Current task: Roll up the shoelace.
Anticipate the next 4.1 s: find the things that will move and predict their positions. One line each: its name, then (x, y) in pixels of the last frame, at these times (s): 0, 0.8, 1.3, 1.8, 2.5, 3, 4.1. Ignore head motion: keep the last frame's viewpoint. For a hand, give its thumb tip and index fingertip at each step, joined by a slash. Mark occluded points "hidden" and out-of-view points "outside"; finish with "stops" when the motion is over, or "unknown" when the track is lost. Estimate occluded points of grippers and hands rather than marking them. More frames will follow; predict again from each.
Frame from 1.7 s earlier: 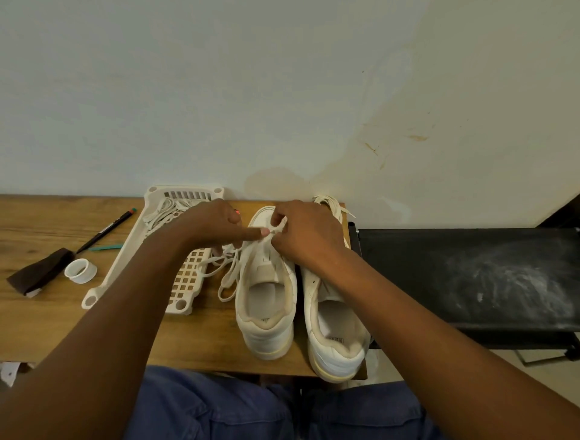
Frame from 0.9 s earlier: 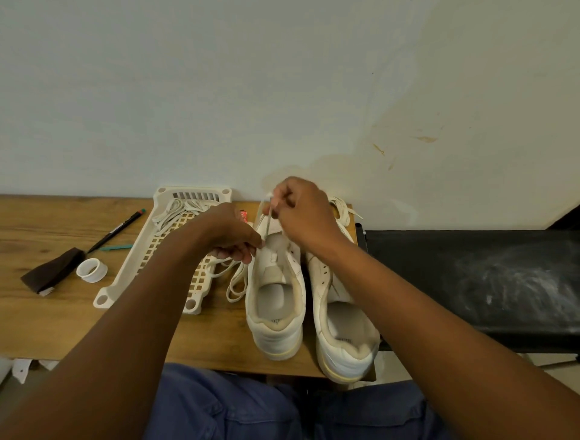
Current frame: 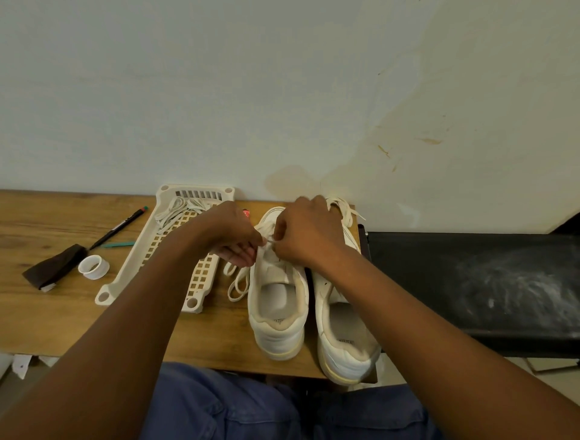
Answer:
white shoelace: (241, 275) (241, 277) (241, 275) (241, 279) (243, 273) (244, 248) (230, 286)
left hand: (264, 245)/(255, 249) (261, 246)/(253, 249) (266, 239)/(258, 248) (262, 244)/(255, 246) (263, 241)/(255, 242) (228, 248)/(218, 238) (266, 240)/(257, 247)
right hand: (276, 238)/(277, 230) (275, 232)/(279, 220) (280, 232)/(279, 221) (284, 231)/(280, 230) (282, 229)/(280, 214) (286, 234)/(278, 233) (278, 236)/(279, 228)

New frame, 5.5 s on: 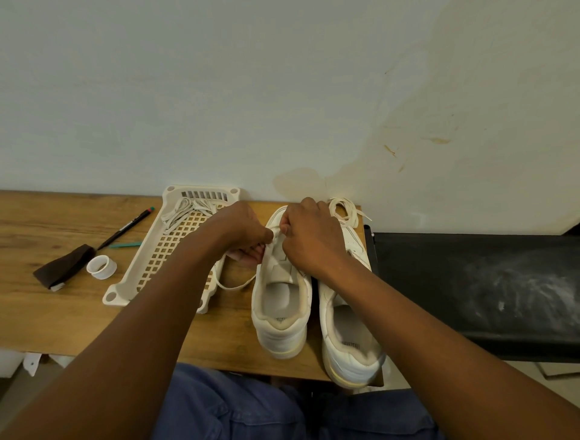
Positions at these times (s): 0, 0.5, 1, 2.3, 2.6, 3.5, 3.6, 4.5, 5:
white shoelace: (236, 287) (236, 286) (238, 287) (347, 192) (375, 191) (362, 185) (382, 167) (378, 145) (351, 168)
left hand: (270, 240)/(263, 248) (278, 241)/(265, 243) (271, 240)/(260, 241) (335, 179)/(351, 174) (344, 177)/(369, 181) (336, 145)/(322, 192) (342, 152)/(334, 195) (361, 164)/(348, 206) (320, 149)/(308, 193)
right hand: (288, 230)/(287, 223) (284, 237)/(286, 230) (288, 238)/(286, 234) (352, 187)/(336, 203) (365, 160)/(340, 185) (358, 154)/(336, 185) (382, 124)/(352, 138) (394, 117)/(359, 113) (366, 117)/(348, 150)

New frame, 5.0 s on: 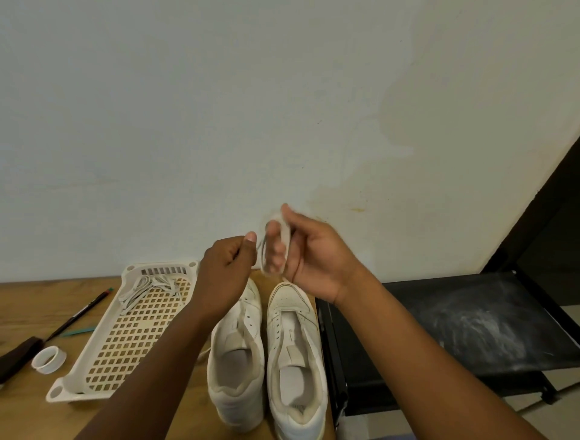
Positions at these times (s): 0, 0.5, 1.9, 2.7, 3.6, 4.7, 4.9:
white shoelace: (275, 245) (272, 270) (270, 269) (272, 250) (281, 260) (265, 270) (259, 267)
left hand: (252, 231)/(247, 266) (255, 230)/(253, 265) (252, 230)/(248, 265) (262, 232)/(279, 246) (265, 249)/(272, 256) (248, 302)/(244, 289) (249, 315)/(245, 298)
right hand: (278, 208)/(263, 236) (268, 225)/(261, 281) (271, 219)/(261, 284) (281, 216)/(288, 256) (283, 230)/(273, 250) (266, 263)/(263, 256) (259, 262)/(258, 256)

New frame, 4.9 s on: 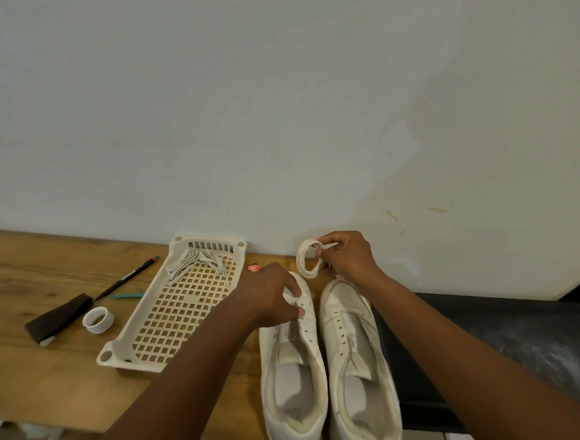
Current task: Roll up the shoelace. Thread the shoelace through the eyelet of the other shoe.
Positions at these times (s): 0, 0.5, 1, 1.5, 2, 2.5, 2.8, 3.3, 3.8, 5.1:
white shoelace: (310, 258) (301, 268) stops
white shoelace: (210, 260) (210, 260) (210, 260) (210, 260) (210, 260) (210, 260) (205, 259) (224, 224) (312, 262) (338, 308)
white sneaker: (293, 365) (291, 371) (290, 378) stops
white sneaker: (360, 370) (360, 370) (360, 370) (359, 384) (360, 387) (356, 382) stops
left hand: (306, 311)/(300, 291) (305, 314)/(301, 294) (312, 303)/(304, 288) (314, 323)/(305, 298) (293, 290)/(281, 279) (218, 289)/(206, 279) (206, 292)/(202, 289) (217, 264)/(216, 258) (300, 233)/(315, 234) (347, 248)/(345, 266)
right hand: (316, 253)/(315, 246) (307, 260)/(302, 256) (325, 270)/(323, 265) (329, 306)/(330, 285) (315, 284)/(316, 273) (223, 262)/(224, 252) (212, 265)/(220, 259) (231, 227)/(238, 227) (325, 272)/(319, 283) (351, 252)/(342, 274)

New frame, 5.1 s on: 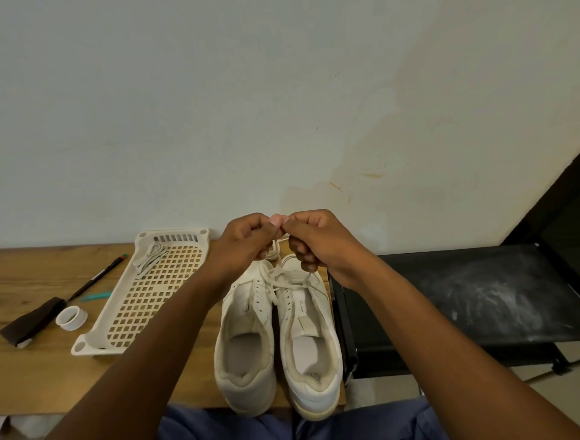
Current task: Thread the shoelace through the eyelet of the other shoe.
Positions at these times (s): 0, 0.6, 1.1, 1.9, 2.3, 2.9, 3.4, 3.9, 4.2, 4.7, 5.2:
white shoelace: (276, 270) (273, 278) (270, 273) (275, 271) (274, 274) (279, 276) (234, 266) stops
left hand: (278, 216)/(282, 234) (263, 208)/(279, 222) (246, 226)/(251, 227) (269, 243)/(277, 238) (278, 259)/(281, 246) (285, 259)/(287, 258) (296, 283)/(300, 287) (296, 286)/(298, 288) (298, 281)/(300, 283) stops
right hand: (283, 219)/(277, 240) (282, 219)/(278, 245) (280, 220)/(281, 247) (283, 244)/(277, 254) (285, 258)/(287, 263) (285, 260)/(294, 260) (313, 289)/(313, 283) (320, 294)/(310, 283) (320, 294)/(311, 282) (316, 287)/(314, 285) (317, 285)/(310, 279)

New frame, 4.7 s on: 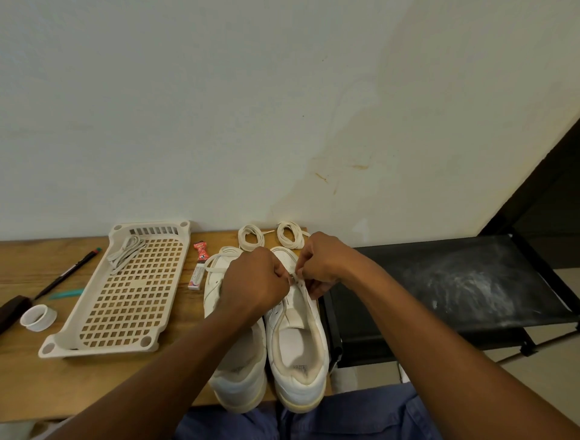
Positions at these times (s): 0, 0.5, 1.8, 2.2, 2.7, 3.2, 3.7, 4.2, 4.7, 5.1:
white shoelace: (219, 260) (221, 258) (294, 262) (317, 261) (313, 238) (300, 240) (288, 262) (282, 264) (281, 262) (289, 240)
left hand: (286, 274)/(287, 277) (288, 275)/(288, 278) (311, 278)/(295, 262) (310, 280)/(293, 260) (313, 282)/(292, 262) (312, 284)/(293, 263) (306, 285)/(289, 257) (304, 289)/(286, 241) (303, 290)/(280, 234) (300, 293)/(282, 242)
right hand: (302, 278)/(300, 276) (303, 277)/(296, 271) (303, 252)/(299, 240) (303, 236)/(305, 229) (308, 200)/(308, 209) (296, 221)/(296, 228) (295, 273)/(309, 268) (285, 274)/(302, 277) (279, 276)/(299, 270) (294, 242)/(301, 255)

